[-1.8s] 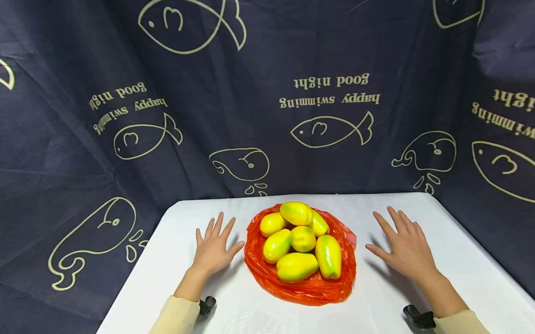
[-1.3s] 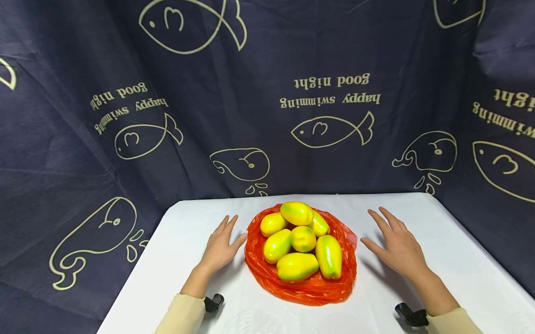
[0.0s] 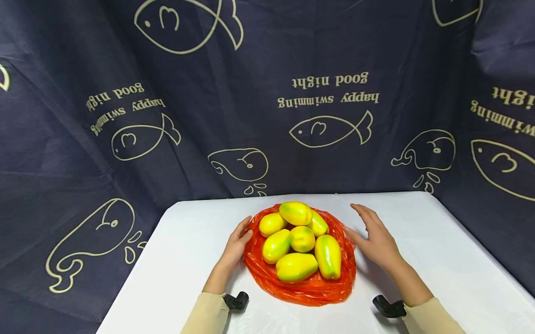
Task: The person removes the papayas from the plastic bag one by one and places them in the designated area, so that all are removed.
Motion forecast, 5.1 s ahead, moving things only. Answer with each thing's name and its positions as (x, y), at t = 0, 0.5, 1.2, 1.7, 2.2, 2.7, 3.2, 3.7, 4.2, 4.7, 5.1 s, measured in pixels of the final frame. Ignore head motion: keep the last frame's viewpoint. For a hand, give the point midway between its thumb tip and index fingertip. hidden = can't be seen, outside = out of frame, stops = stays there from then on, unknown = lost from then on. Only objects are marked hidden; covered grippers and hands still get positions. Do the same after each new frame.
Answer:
yellow-green papaya: (295, 213) (295, 213) (295, 213) (295, 213) (295, 213) (295, 212) (300, 211) (310, 209) (327, 208) (337, 211) (347, 213)
right hand: (351, 219) (344, 217) (320, 208) (306, 207) (299, 208) (297, 210) (303, 208) (314, 208) (332, 207) (343, 209) (354, 212)

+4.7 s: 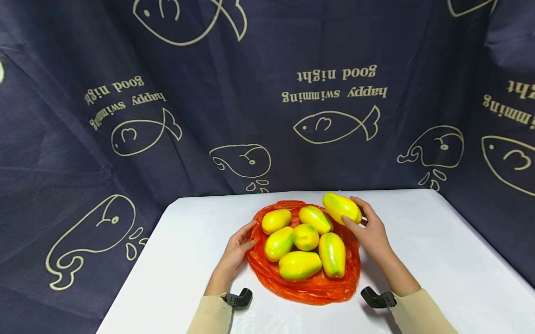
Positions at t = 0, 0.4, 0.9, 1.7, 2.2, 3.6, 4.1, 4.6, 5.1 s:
yellow-green papaya: (342, 209) (352, 211) (366, 214) (378, 220) (379, 221) (374, 221) stops
right hand: (348, 207) (359, 210) (372, 214) (385, 220) (385, 221) (380, 219) (371, 216) (348, 226) (339, 238)

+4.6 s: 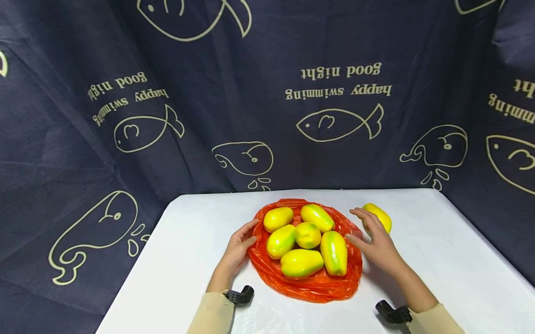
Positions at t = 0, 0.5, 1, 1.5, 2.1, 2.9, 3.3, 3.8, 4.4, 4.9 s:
yellow-green papaya: (334, 253) (334, 253) (334, 253) (334, 253) (334, 253) (337, 250) (343, 244) (352, 236) (363, 232) (377, 227)
right hand: (351, 225) (341, 236) (335, 245) (333, 251) (332, 252) (335, 249) (342, 243) (350, 237) (361, 233) (377, 223)

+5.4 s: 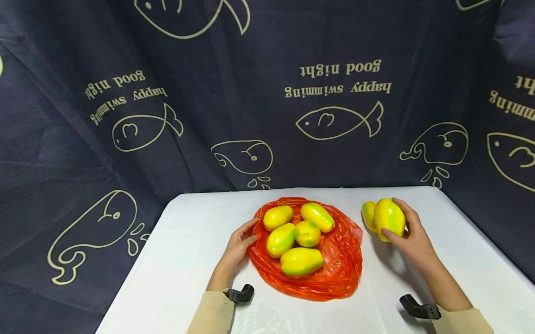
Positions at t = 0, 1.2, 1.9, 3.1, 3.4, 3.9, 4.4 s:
yellow-green papaya: (390, 220) (408, 216) (405, 220) stops
right hand: (391, 214) (413, 208) (412, 215) (407, 216) (406, 215) (406, 210) (395, 204)

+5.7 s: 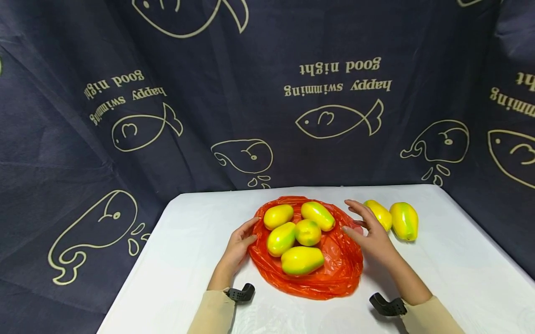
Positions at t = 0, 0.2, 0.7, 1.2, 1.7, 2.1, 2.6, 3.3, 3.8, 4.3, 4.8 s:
yellow-green papaya: (308, 232) (308, 232) (308, 232) (308, 232) (308, 232) (308, 232) (309, 232) (314, 228) (323, 225) (335, 222) (348, 218)
right hand: (346, 215) (339, 219) (324, 226) (312, 232) (307, 232) (306, 233) (307, 233) (316, 226) (327, 223) (339, 221) (354, 218)

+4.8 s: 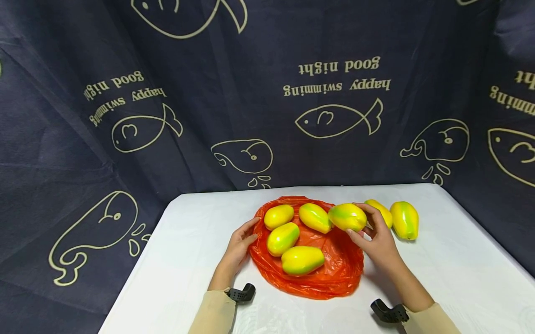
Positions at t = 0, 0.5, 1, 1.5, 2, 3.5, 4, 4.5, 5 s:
yellow-green papaya: (348, 218) (362, 215) (373, 214) (384, 215) (398, 214) (431, 215) (438, 216) (436, 220) (433, 224)
right hand: (354, 218) (367, 215) (380, 216) (393, 216) (405, 216) (440, 220) (447, 220) (447, 223) (443, 226)

